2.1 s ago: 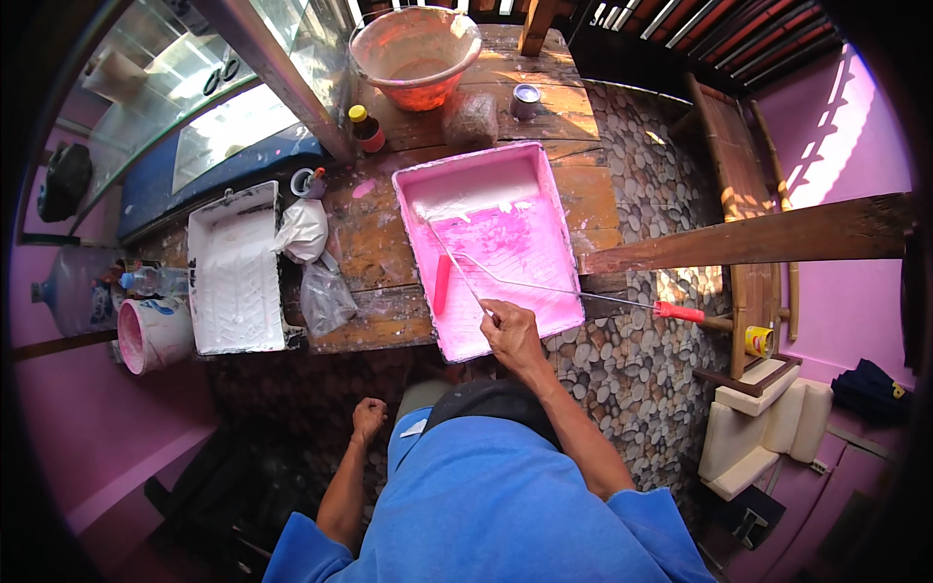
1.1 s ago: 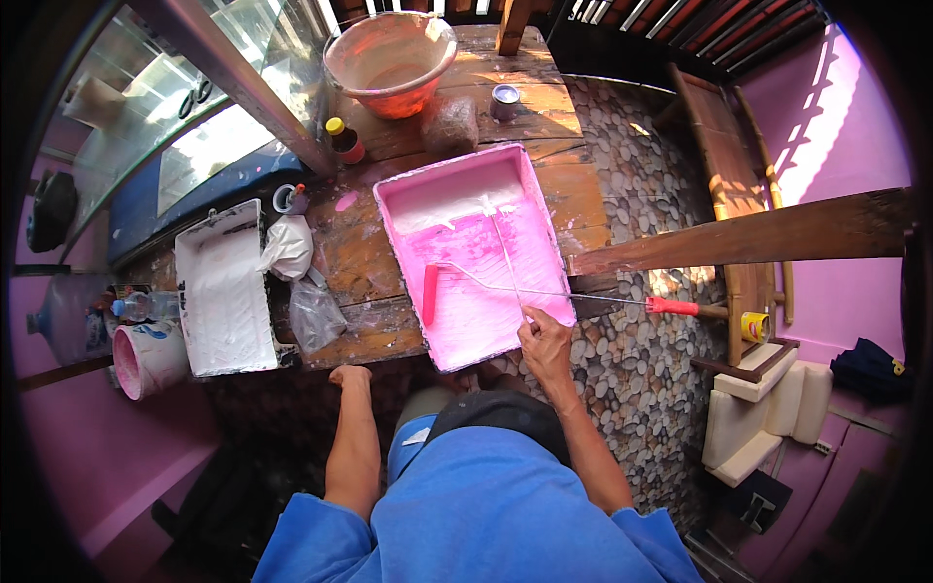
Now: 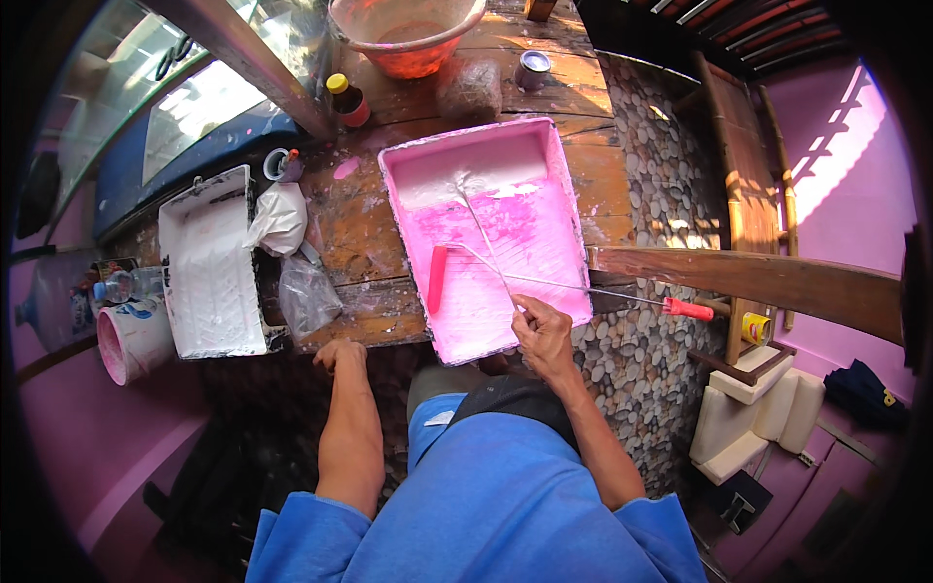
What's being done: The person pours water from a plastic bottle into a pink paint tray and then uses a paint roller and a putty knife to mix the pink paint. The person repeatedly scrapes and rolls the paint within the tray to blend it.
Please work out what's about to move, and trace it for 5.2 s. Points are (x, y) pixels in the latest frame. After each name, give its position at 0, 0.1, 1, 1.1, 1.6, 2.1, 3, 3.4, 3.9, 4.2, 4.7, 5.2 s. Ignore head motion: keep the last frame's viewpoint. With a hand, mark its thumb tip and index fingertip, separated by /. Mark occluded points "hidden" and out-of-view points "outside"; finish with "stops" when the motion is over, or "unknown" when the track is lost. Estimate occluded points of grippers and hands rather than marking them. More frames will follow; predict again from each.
thin stirring stick: (488, 245) (478, 250) (452, 245) (458, 244) (470, 251) (498, 245) (518, 223) (528, 245) stops
white paint tray: (211, 267) (211, 267) (211, 267) (211, 267) (211, 267) (211, 267) (220, 272) (215, 268) (225, 284) (217, 291) (144, 272) (183, 246)
left hand: (352, 356)/(336, 354) (352, 356)/(337, 354) (357, 360)/(337, 350) (357, 361)/(338, 351) (360, 359)/(335, 350) (319, 367)/(318, 371) (233, 350)/(246, 340) (242, 334)/(255, 339) (260, 355)/(260, 355) (245, 379)/(248, 367) (136, 360)/(140, 327) (181, 330)/(183, 315)
right hand: (518, 314)/(517, 296) (515, 314)/(514, 296) (494, 306)/(490, 288) (495, 305)/(491, 288) (513, 314)/(510, 296) (528, 310)/(525, 294) (540, 284)/(553, 265) (398, 321)/(402, 304) (392, 336)/(397, 324) (366, 358)/(371, 347) (382, 354)/(388, 341) (400, 351)/(406, 338)

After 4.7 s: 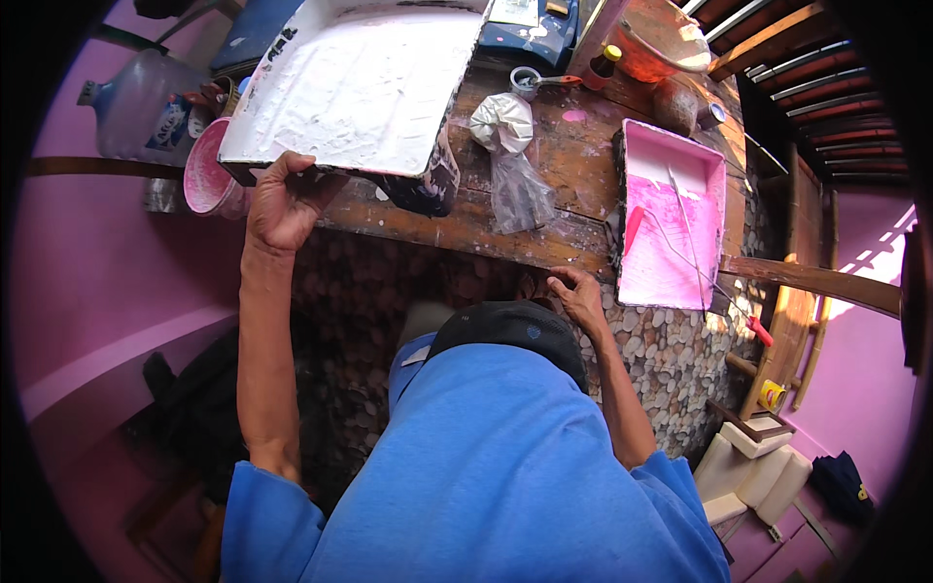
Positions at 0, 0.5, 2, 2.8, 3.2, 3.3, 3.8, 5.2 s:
white paint tray: (362, 85) (401, 93) (409, 136) stops
left hand: (305, 162)/(324, 134) (359, 169)/(367, 156) (462, 247)/(457, 233) (219, 237)/(235, 235) (204, 209)/(209, 214) (199, 180)/(197, 185) (237, 98)/(224, 102) (142, 205)/(148, 200)
right hand: (551, 281)/(553, 273) (569, 284)/(571, 275) (524, 225)/(528, 218) (553, 304)/(555, 301) (552, 330)/(557, 329) (552, 330)/(557, 329) (552, 357)/(554, 357) (549, 311)/(546, 313)

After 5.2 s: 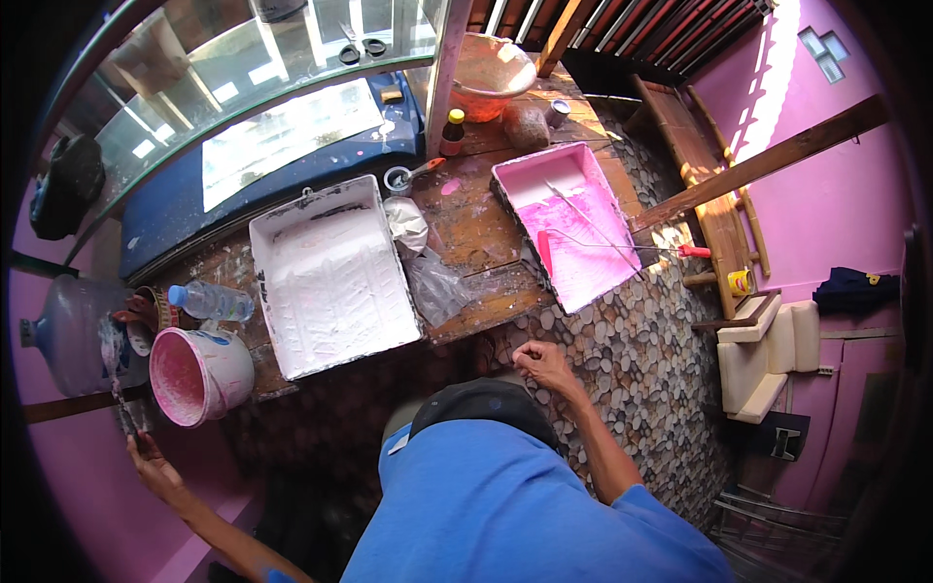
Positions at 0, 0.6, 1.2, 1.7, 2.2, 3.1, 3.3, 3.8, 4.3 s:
thin stirring stick: (595, 229) (595, 229) (592, 233) (583, 241) (563, 249) (555, 257) stops
metal putty knife: (120, 386) (559, 251) (649, 269) (648, 266) (603, 236) (581, 204) (581, 219) (573, 203) (577, 220)
left hand: (131, 437)/(133, 430) (545, 320)/(544, 317) (614, 260)/(613, 273) (599, 256)/(596, 266) (564, 251)/(563, 250) (557, 274)/(549, 270) (558, 270)/(546, 265) stops
right hand: (515, 355)/(514, 357) (541, 294)/(525, 294) (654, 295)/(651, 302) (661, 291)/(656, 296) (621, 264)/(615, 246) (595, 226)/(588, 213) (597, 242)/(591, 228) (585, 222)/(580, 210) (592, 241)/(587, 229)

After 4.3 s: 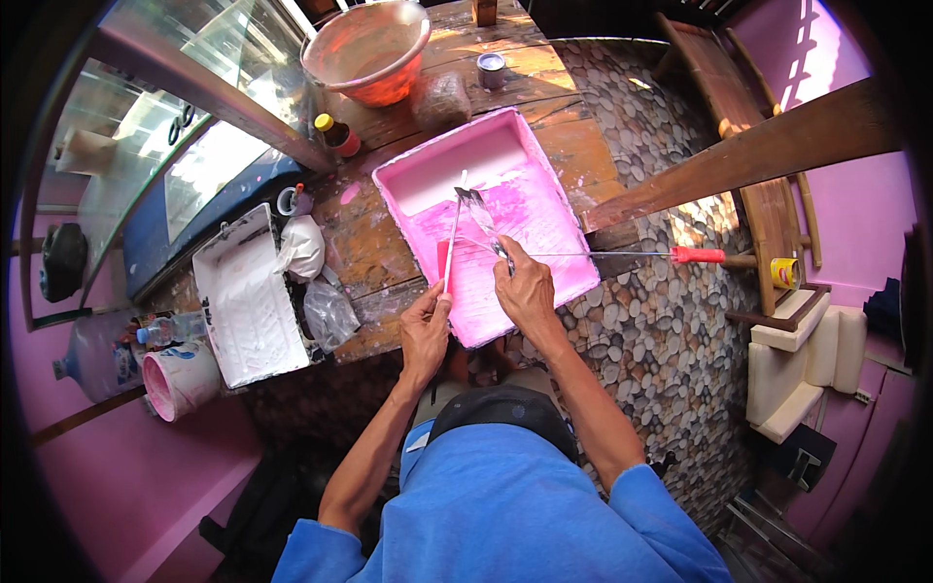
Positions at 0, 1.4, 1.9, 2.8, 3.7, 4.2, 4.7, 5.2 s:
thin stirring stick: (448, 277) (443, 278) (441, 279) (432, 273) (436, 275) (364, 197) (347, 82) (340, 79)
metal putty knife: (487, 227) (480, 225) (491, 195) (492, 203) (483, 217) (490, 192) (510, 191) (485, 199)
left hand: (447, 297)/(446, 283) (436, 288)/(447, 280) (430, 288)/(448, 285) (428, 284)/(439, 280) (437, 294)/(437, 281) (369, 221)/(367, 203) (337, 81)/(343, 83) (349, 200)/(359, 198)
right hand: (504, 258)/(506, 237) (498, 258)/(498, 239) (504, 227)/(504, 211) (508, 235)/(510, 217) (500, 249)/(503, 228) (511, 219)/(513, 202) (526, 218)/(533, 199) (507, 224)/(511, 206)

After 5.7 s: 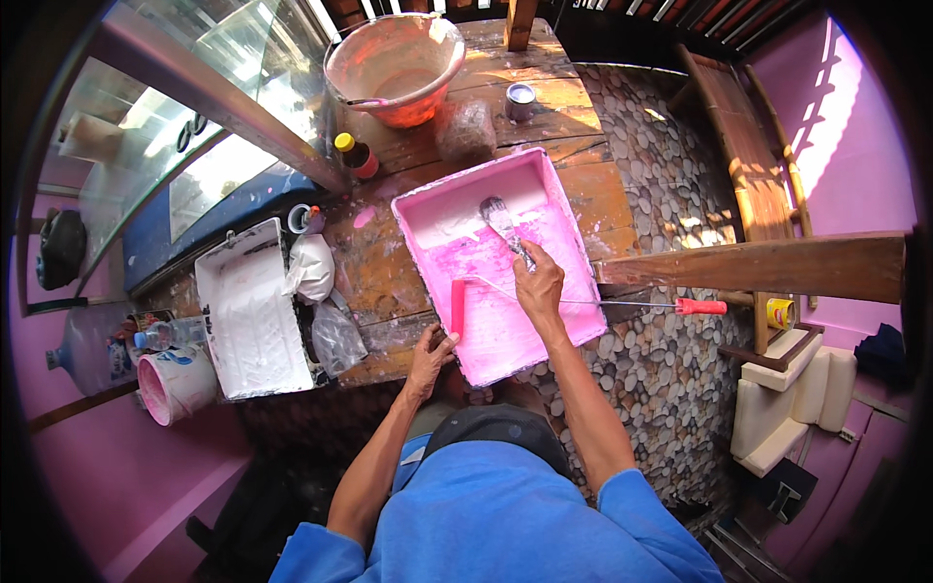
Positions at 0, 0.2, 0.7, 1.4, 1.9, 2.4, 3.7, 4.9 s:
metal putty knife: (506, 230) (488, 233) (514, 235) (490, 239) (502, 227) (539, 217) (479, 243) (507, 227)
left hand: (451, 334)/(444, 324) (443, 320)/(444, 320) (473, 362)/(470, 355) (471, 370)/(470, 358) (471, 369)/(470, 355) (472, 371)/(473, 367) stops
right hand: (512, 261)/(516, 245) (512, 262)/(516, 244) (522, 266)/(527, 248) (513, 262)/(518, 245) (527, 252)/(531, 237) (547, 245)/(553, 230) (488, 267)/(493, 253) (519, 256)/(525, 241)

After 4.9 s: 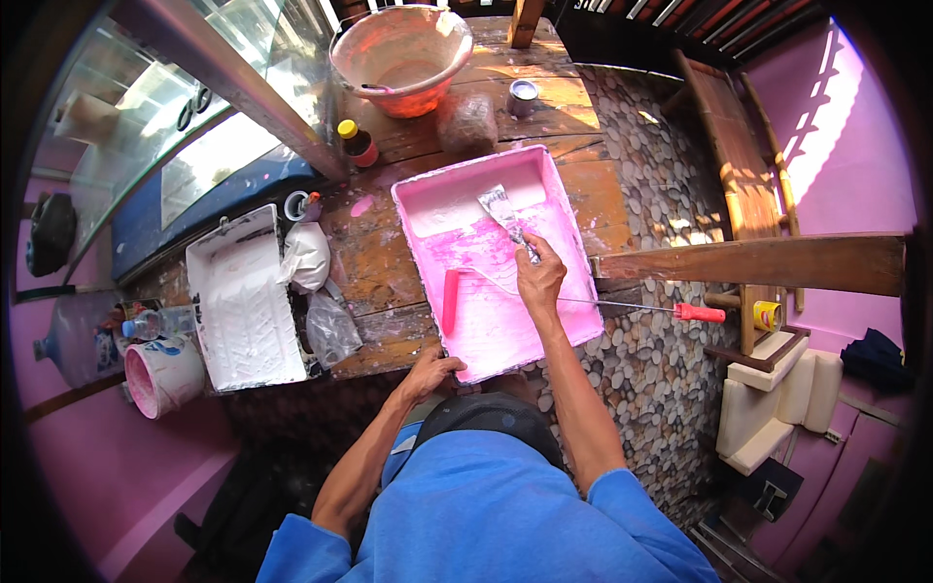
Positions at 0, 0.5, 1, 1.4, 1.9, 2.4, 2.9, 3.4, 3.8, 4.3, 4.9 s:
metal putty knife: (507, 220) (511, 231) (524, 225) (463, 236) (465, 232) (469, 229) (471, 235) (502, 233) (512, 237) (511, 225) (530, 227)
left hand: (465, 363)/(466, 356) (453, 365)/(453, 363) (451, 370)/(452, 360) (452, 369)/(453, 361) (454, 368)/(455, 357) (451, 370)/(453, 356) (450, 369)/(450, 355) (449, 370)/(447, 361) (454, 371)/(458, 359) stops
right hand: (518, 248)/(524, 235) (536, 255)/(541, 242) (526, 250)/(532, 238) (484, 256)/(487, 242) (480, 256)/(484, 241) (482, 255)/(486, 241) (499, 260)/(503, 246) (528, 258)/(532, 247) (512, 262)/(517, 250) (527, 259)/(532, 246) (539, 250)/(546, 238)

